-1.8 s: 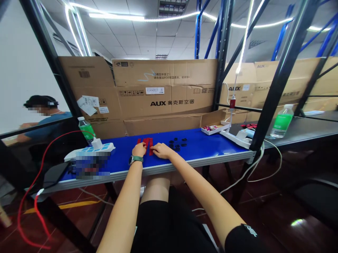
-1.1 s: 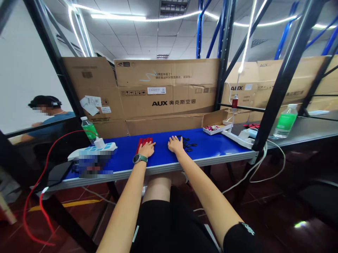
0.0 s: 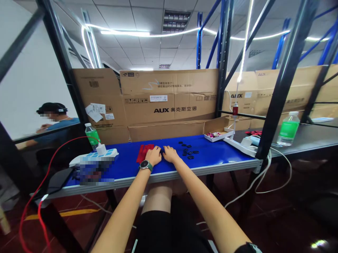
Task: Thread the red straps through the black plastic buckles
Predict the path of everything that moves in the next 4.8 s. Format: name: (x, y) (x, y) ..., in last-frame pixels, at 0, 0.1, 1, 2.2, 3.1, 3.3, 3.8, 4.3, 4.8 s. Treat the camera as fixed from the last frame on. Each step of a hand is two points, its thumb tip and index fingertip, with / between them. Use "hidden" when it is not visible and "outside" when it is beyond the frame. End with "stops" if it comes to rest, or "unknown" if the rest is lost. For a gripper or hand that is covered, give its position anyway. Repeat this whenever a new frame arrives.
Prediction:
red strap: hidden hidden (167, 151) (164, 153) (164, 152) (163, 152) (162, 153) (156, 155) (163, 142)
black plastic buckle: hidden hidden hidden (164, 152) (161, 152) (163, 152) (160, 151) (150, 146) (151, 146)
left hand: (160, 153)/(161, 149) (159, 153)/(161, 148) (163, 154)/(166, 153) (165, 155)/(165, 153) (160, 153)/(163, 152) (162, 154)/(164, 153) (161, 151)/(162, 152) (150, 146)/(152, 144) (151, 145)/(154, 143)
right hand: (164, 153)/(164, 147) (169, 150)/(170, 145) (176, 147)/(176, 147) (169, 150)/(164, 147) (168, 151)/(168, 151) (167, 151)/(166, 151) (167, 152)/(163, 152) (161, 156)/(159, 154) (164, 146)/(162, 148)

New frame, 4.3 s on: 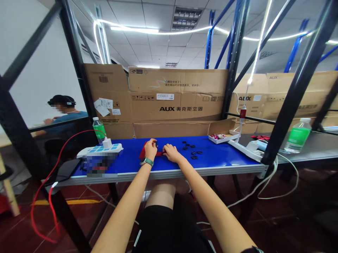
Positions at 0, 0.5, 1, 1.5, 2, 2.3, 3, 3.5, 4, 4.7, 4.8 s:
red strap: (160, 153) (168, 141) (185, 154) (185, 154) (185, 153) (185, 153) (186, 154) (186, 154) (186, 154) (168, 148) (167, 148)
black plastic buckle: (155, 144) (156, 144) (159, 145) (161, 143) (162, 145) (164, 146) stops
left hand: (155, 144)/(157, 142) (156, 143)/(159, 141) (161, 145)/(161, 142) (162, 146)/(161, 141) (161, 147)/(162, 146) (164, 149)/(165, 146) (163, 149)/(165, 148) (164, 148)/(166, 148) (166, 149)/(169, 149) (165, 147)/(168, 148) (164, 146)/(167, 146)
right hand: (165, 154)/(164, 152) (169, 144)/(167, 147) (168, 146)/(166, 144) (166, 148)/(163, 145) (167, 147)/(166, 151) (167, 147)/(166, 150) (169, 149)/(167, 148) (167, 148)/(167, 147) (171, 145)/(168, 143) (172, 144)/(170, 144) (171, 146)/(167, 146)

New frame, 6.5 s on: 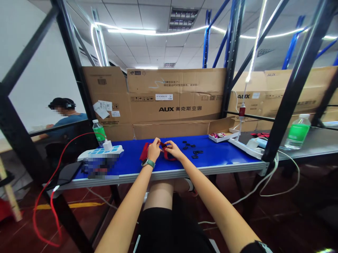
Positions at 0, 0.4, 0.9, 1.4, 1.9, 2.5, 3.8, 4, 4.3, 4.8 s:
red strap: (166, 154) (167, 154) (167, 153) (168, 151) (166, 150) (161, 148) (163, 148) stops
left hand: (159, 144)/(161, 143) (156, 143)/(158, 142) (168, 152)/(170, 153) (167, 152)/(168, 151) (167, 152)/(167, 151) (161, 147)/(164, 145) (164, 148)/(164, 147) (164, 148)/(164, 148) (163, 149)/(164, 147) (167, 151)/(166, 148)
right hand: (164, 148)/(164, 144) (163, 148)/(164, 145) (177, 148)/(178, 145) (177, 149)/(175, 149) (173, 147)/(171, 147) (169, 143)/(169, 144) (167, 147)/(165, 144) (166, 147)/(166, 146) (166, 148)/(164, 148) (169, 148)/(168, 147)

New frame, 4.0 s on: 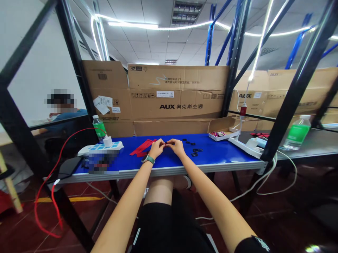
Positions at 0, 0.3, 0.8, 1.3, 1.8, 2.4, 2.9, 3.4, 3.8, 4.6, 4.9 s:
left hand: (164, 145)/(165, 145) (163, 146)/(164, 144) (167, 148)/(167, 145) (170, 151)/(168, 146) (171, 152)/(170, 149) (164, 142)/(165, 142) (164, 141)/(165, 141) (167, 142)/(167, 142) (164, 143)/(166, 144) (170, 145)/(168, 146) (168, 143)/(167, 144)
right hand: (167, 144)/(167, 143) (167, 146)/(165, 145) (169, 145)/(169, 145) (172, 144)/(171, 142) (175, 141)/(172, 140) (167, 145)/(165, 145) (168, 143)/(164, 142) (169, 143)/(168, 142) (166, 143)/(167, 143) (168, 141)/(169, 140) (168, 142)/(168, 138)

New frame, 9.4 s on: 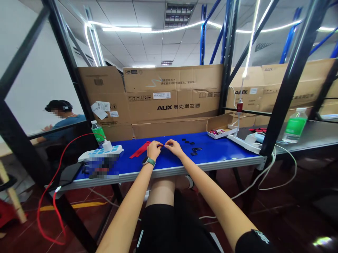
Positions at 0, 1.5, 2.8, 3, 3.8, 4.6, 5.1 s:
red strap: (162, 146) (167, 141) stops
red strap: hidden (169, 149) (167, 149) (167, 149) (166, 150) (165, 151) (158, 152)
black plastic buckle: hidden hidden hidden hidden (182, 141) (159, 142) (152, 144)
left hand: (160, 147)/(163, 146) (164, 151)/(168, 150) (161, 151)/(163, 150) (161, 152)/(163, 150) (160, 152)/(163, 150) (161, 150)/(159, 142) (153, 147)/(155, 142)
right hand: (165, 146)/(166, 145) (178, 145)/(183, 140) (191, 149)/(190, 149) (192, 156)/(189, 152) (183, 140)/(183, 141) (161, 142)/(161, 142) (158, 154)/(157, 153)

